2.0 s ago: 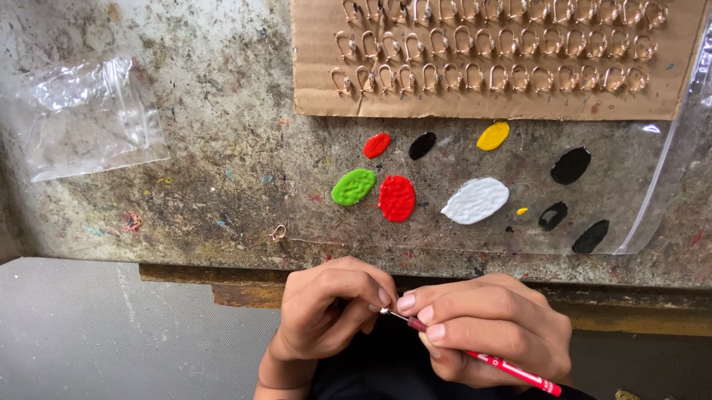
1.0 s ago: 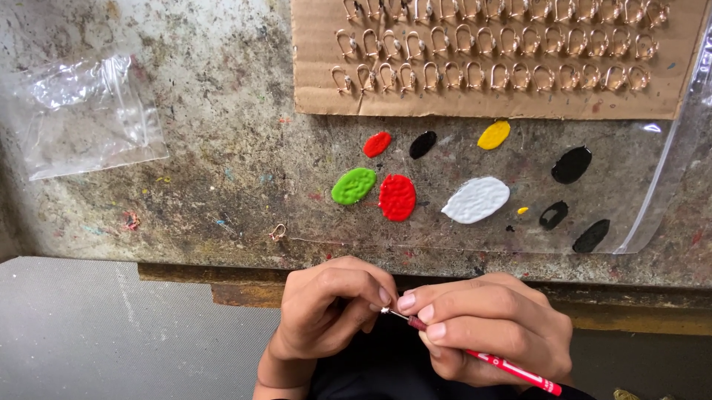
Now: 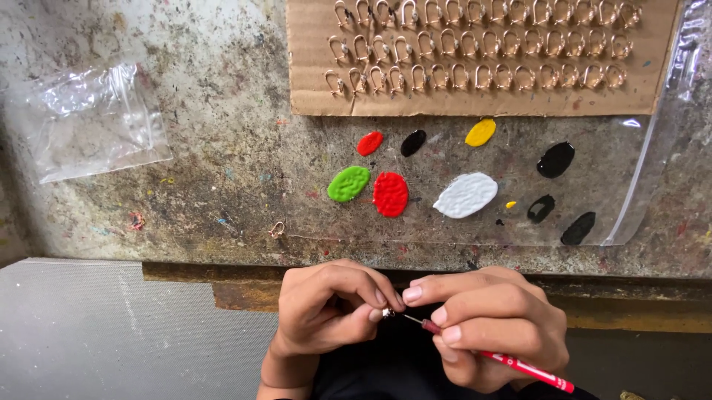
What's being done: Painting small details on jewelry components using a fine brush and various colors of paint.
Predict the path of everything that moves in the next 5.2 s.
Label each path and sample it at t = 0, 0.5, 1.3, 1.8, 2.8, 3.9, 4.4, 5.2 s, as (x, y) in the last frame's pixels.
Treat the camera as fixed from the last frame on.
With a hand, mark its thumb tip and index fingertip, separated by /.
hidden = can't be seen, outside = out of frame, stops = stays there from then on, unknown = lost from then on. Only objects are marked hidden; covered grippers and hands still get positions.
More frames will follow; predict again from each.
red fine-tipped brush: (489, 353) (450, 334) (434, 335) (482, 357) (476, 348) (495, 352) (573, 386) (588, 356)
small gold jewelry clasp: (388, 312) (390, 324) (397, 339) (395, 330) (391, 310) (394, 311) (404, 319) (427, 351)
left hand: (389, 305)/(379, 302) (383, 321)/(379, 321) (392, 331)/(381, 318) (393, 324)/(387, 322) (385, 300)/(380, 298) (387, 301)/(384, 297) (394, 312)/(388, 310) (404, 343)/(402, 352)
right hand: (445, 342)/(452, 335) (406, 327)/(406, 316) (394, 335)/(395, 325) (438, 334)/(444, 325) (426, 340)/(431, 333) (440, 332)/(456, 329) (536, 355)/(557, 353) (558, 328)/(566, 324)

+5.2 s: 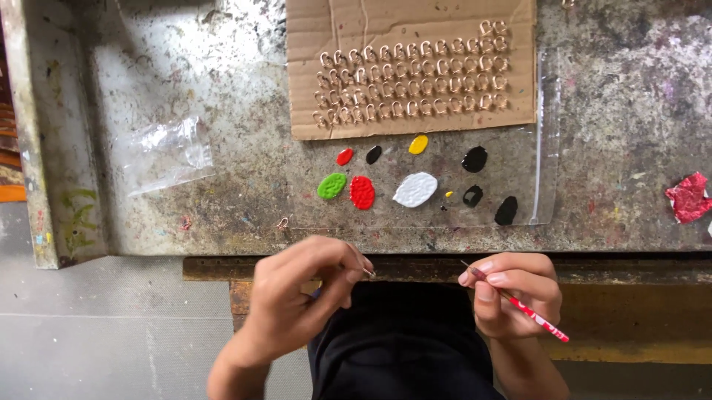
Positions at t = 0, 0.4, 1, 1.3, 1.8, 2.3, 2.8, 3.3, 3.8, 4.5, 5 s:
red fine-tipped brush: (515, 302) (518, 305) (526, 306) (524, 300) (527, 300) (523, 300) (523, 299) (521, 299) (560, 265) (550, 259) (550, 263)
small gold jewelry clasp: (369, 272) (362, 87) (470, 18) (470, 24) stops
small gold jewelry clasp: (283, 222) (283, 222) (283, 222) (283, 222) (283, 222) (283, 222) (283, 222) (324, 258) (366, 295) (364, 298) (360, 299)
left hand: (355, 268)/(355, 277) (340, 77)/(352, 84) (455, 7)/(461, 16) (450, 5)/(457, 18) (449, 18)/(455, 27) outside (225, 152)/(221, 146) (274, 225)/(265, 226) (371, 298)/(367, 297) (367, 290)/(364, 289) (363, 291)/(359, 292)
right hand: (490, 282)/(498, 281) (489, 286)/(500, 283) (488, 284)/(496, 284) (493, 282)/(498, 282) (494, 284)/(498, 282) (490, 285)/(500, 282) (500, 282)/(507, 282) (496, 282)/(519, 280) (542, 245)/(556, 259) (533, 241)/(546, 255) (533, 249)/(546, 260)

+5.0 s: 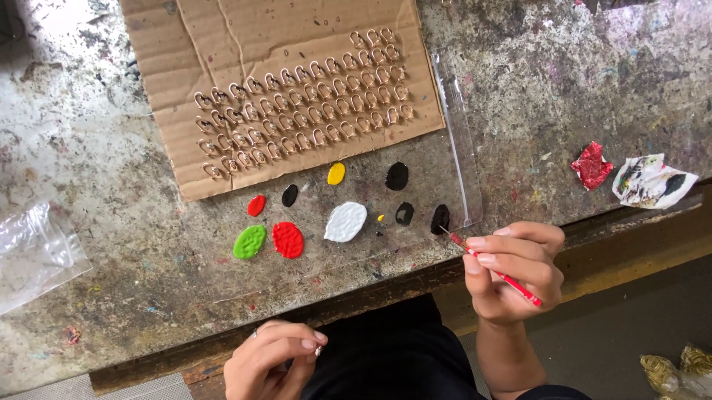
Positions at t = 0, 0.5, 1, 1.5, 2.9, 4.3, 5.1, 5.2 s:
red fine-tipped brush: (492, 267) (486, 268) (486, 269) (505, 280) (364, 334) stops
small gold jewelry clasp: (317, 349) (315, 347) (306, 340) (307, 334) (311, 324) stops
left hand: (317, 344)/(312, 349) (310, 340)/(306, 346) (305, 337)/(295, 338) (295, 332)/(295, 334) (289, 320)/(293, 323) stops
right hand: (473, 256)/(488, 264) (466, 258)/(481, 265) (469, 258)/(481, 265) (489, 271)/(513, 275) (327, 330)/(340, 331) (330, 336)/(341, 330) stops

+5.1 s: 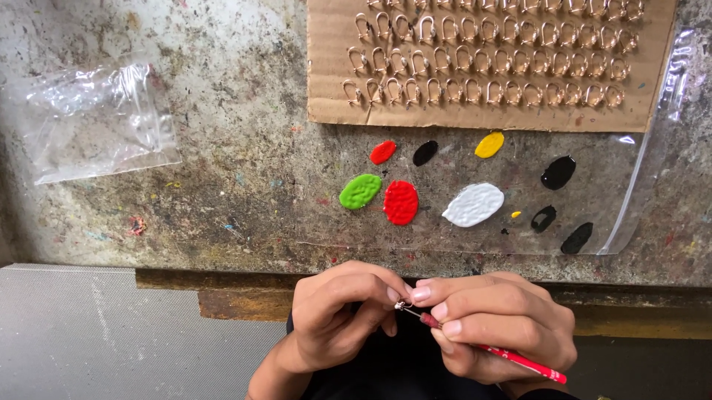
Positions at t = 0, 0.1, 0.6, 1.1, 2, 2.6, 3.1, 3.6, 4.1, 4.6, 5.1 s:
red fine-tipped brush: (485, 346) (485, 346) (484, 346) (561, 357) (654, 310) (645, 314) (494, 357) (481, 344) stops
right hand: (437, 332)/(452, 331) (437, 333)/(452, 332) (438, 333)/(451, 332) (524, 339)/(540, 334) (618, 273)/(625, 286) (609, 281)/(617, 288) (439, 341)/(452, 339) (427, 322)/(442, 325) (427, 325)/(442, 325) stops

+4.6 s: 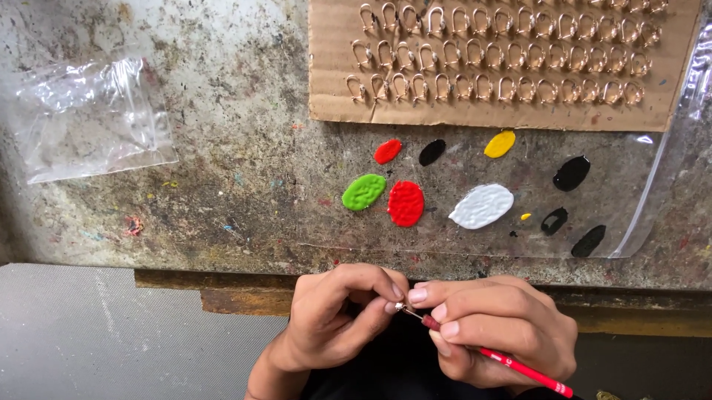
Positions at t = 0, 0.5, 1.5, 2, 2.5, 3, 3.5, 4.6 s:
red fine-tipped brush: (488, 352) (489, 350) (487, 350) (488, 351) (489, 350) (486, 350) (484, 350) (575, 360)
left hand: (393, 300)/(391, 291) (394, 300)/(392, 291) (393, 299)/(392, 293) (393, 300)/(393, 294) (394, 299)/(393, 293) (393, 300)/(392, 294) (393, 300)/(392, 294) (394, 312)/(384, 308)
right hand: (435, 330)/(449, 331) (434, 334)/(449, 331) (435, 337)/(449, 332) (437, 336)/(449, 332) (435, 333)/(449, 329) (431, 334)/(447, 330) (434, 338)/(449, 332) (530, 338)/(548, 335)

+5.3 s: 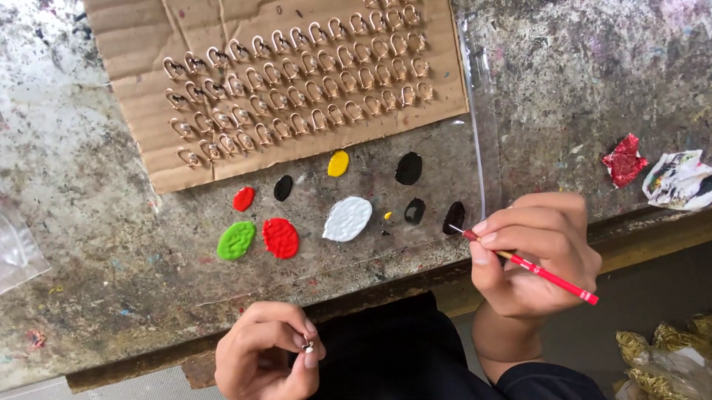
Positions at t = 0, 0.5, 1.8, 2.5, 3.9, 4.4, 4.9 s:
red fine-tipped brush: (524, 263) (522, 264) (550, 285) (374, 355) stops
left hand: (313, 341)/(300, 344) (314, 336)/(302, 337) (299, 332)/(297, 338) (287, 335)/(293, 334) stops
right hand: (481, 235)/(485, 240) (480, 238)/(483, 242) (506, 264)/(536, 263) (326, 348)/(336, 348) (327, 357)/(336, 353) stops

